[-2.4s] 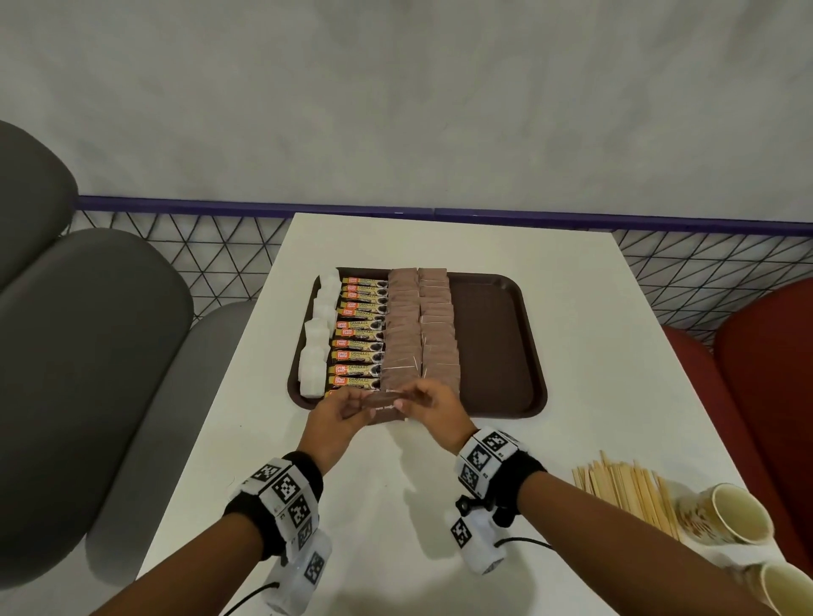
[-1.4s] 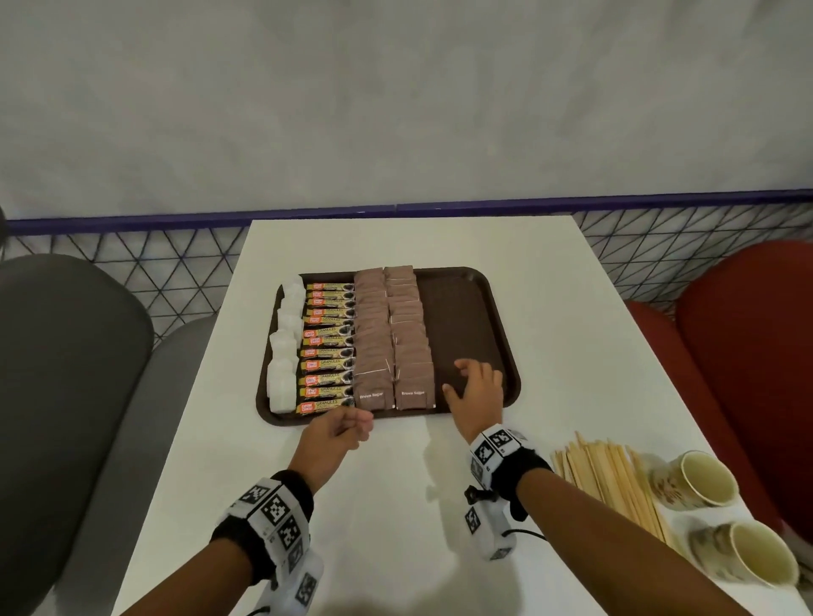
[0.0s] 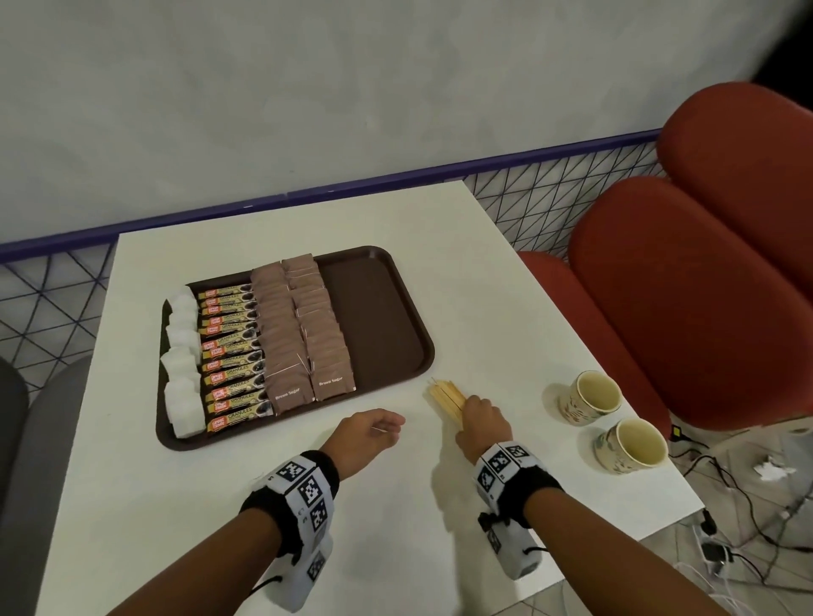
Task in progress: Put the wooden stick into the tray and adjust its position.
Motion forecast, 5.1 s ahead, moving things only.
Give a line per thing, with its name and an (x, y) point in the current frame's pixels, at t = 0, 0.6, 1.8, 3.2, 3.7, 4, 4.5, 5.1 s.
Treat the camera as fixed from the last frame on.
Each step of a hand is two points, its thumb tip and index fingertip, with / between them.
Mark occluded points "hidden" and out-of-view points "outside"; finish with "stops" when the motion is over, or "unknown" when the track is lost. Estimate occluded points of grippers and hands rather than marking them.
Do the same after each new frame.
bundle of wooden stir sticks: (456, 406) (394, 402) (321, 400) (283, 382) (291, 355) (289, 351) (282, 347) (309, 338)
left hand: (394, 434)/(404, 423) (401, 391)/(398, 380) (352, 390)/(358, 381) (308, 344)/(310, 338) (318, 326)/(309, 317) (309, 318)/(307, 316) (300, 311)/(301, 318) (327, 309)/(327, 317)
right hand: (468, 424)/(470, 407) (377, 414)/(383, 410) (319, 444)/(312, 414) (305, 322)/(288, 299) (319, 354)/(290, 365) (321, 355)/(293, 372) (316, 348)/(285, 363) (319, 398)/(316, 390)

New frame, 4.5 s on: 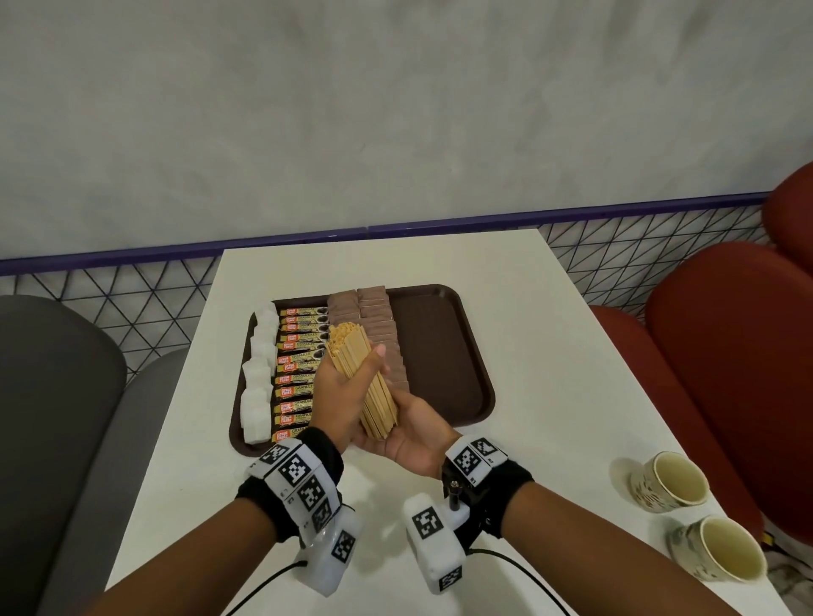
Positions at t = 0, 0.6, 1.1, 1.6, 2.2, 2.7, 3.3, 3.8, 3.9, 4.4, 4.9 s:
bundle of wooden stir sticks: (363, 380) (384, 382) (420, 371) (437, 359) (453, 361) (448, 365) stops
left hand: (378, 345)/(377, 351) (400, 345)/(399, 352) (439, 356)/(434, 352) (449, 345)/(444, 342) (457, 346)/(454, 349) (439, 351)/(444, 348) (423, 363)/(427, 356) (399, 331)/(409, 331) (397, 327)/(405, 316) (399, 330)/(419, 318) (399, 321)/(415, 312)
right hand: (385, 380)/(354, 391) (380, 430)/(378, 421) (409, 404)/(409, 400) (469, 354)/(471, 347) (464, 344)/(450, 344) (466, 351)/(460, 339) (450, 354)/(440, 342) (446, 370)/(424, 357) (448, 369)/(424, 354) (440, 406)/(418, 402) (436, 407)/(415, 404)

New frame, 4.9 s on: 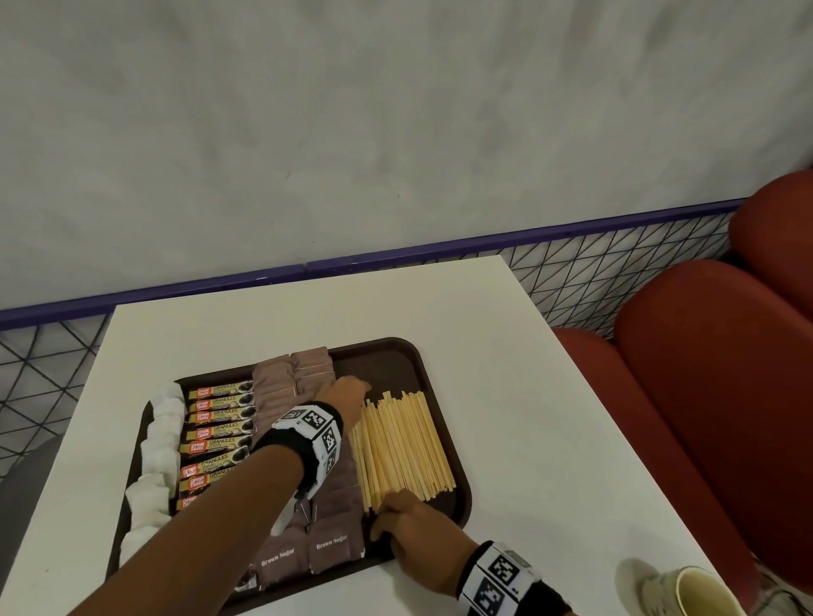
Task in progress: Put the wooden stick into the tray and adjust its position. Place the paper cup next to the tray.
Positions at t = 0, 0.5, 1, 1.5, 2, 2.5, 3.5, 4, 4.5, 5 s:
bundle of wooden stir sticks: (403, 450) (401, 451) (403, 452) (403, 451) (402, 453) (402, 449) (324, 372) stops
dark brown tray: (290, 467) (290, 467) (290, 467) (290, 467) (290, 467) (290, 467) (304, 466) (248, 391) (231, 380) (225, 380)
left hand: (346, 397)/(366, 379) (352, 392)/(371, 384) (372, 395)/(389, 375) (374, 393)/(392, 376) (388, 393)/(402, 368) (378, 378)/(392, 354) (113, 615)/(115, 614) (73, 518)/(89, 489) (65, 502)/(78, 485) (267, 450)/(266, 400)
right hand: (398, 525)/(371, 519) (410, 519)/(386, 508) (418, 513)/(407, 510) (424, 509)/(417, 507) (433, 512)/(426, 511) (434, 500)/(424, 497) (472, 494)/(468, 476) (394, 420)/(389, 400) (374, 405)/(377, 388) (527, 456)/(531, 412)

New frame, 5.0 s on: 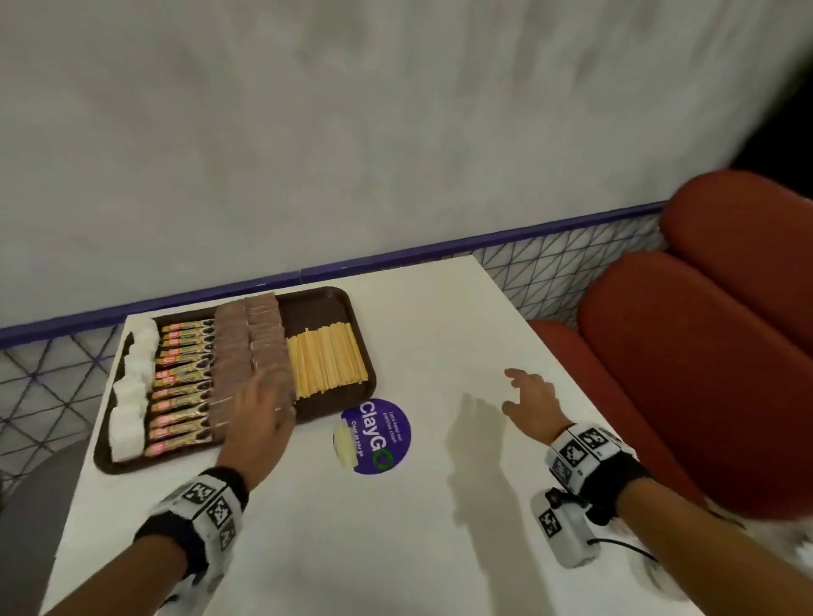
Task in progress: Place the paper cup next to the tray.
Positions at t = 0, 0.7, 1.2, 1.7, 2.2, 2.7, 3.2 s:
printed paper cup: (663, 579) (609, 499) (457, 411) (402, 370) (407, 381) (406, 374) (404, 373)
printed paper cup: hidden (676, 567) (550, 411) (403, 306) (374, 310) stops
left hand: (290, 414)/(287, 373) (623, 525)/(631, 510) (460, 404)/(454, 395) (388, 349)/(382, 351) (389, 354)/(379, 334) (399, 346)/(379, 331) (403, 340)/(383, 331)
right hand: (506, 405)/(507, 372) (679, 598)/(681, 531) (552, 431)/(544, 393) (409, 316)/(402, 283) (379, 321)/(368, 284) (374, 311)/(373, 282) (377, 312)/(376, 282)

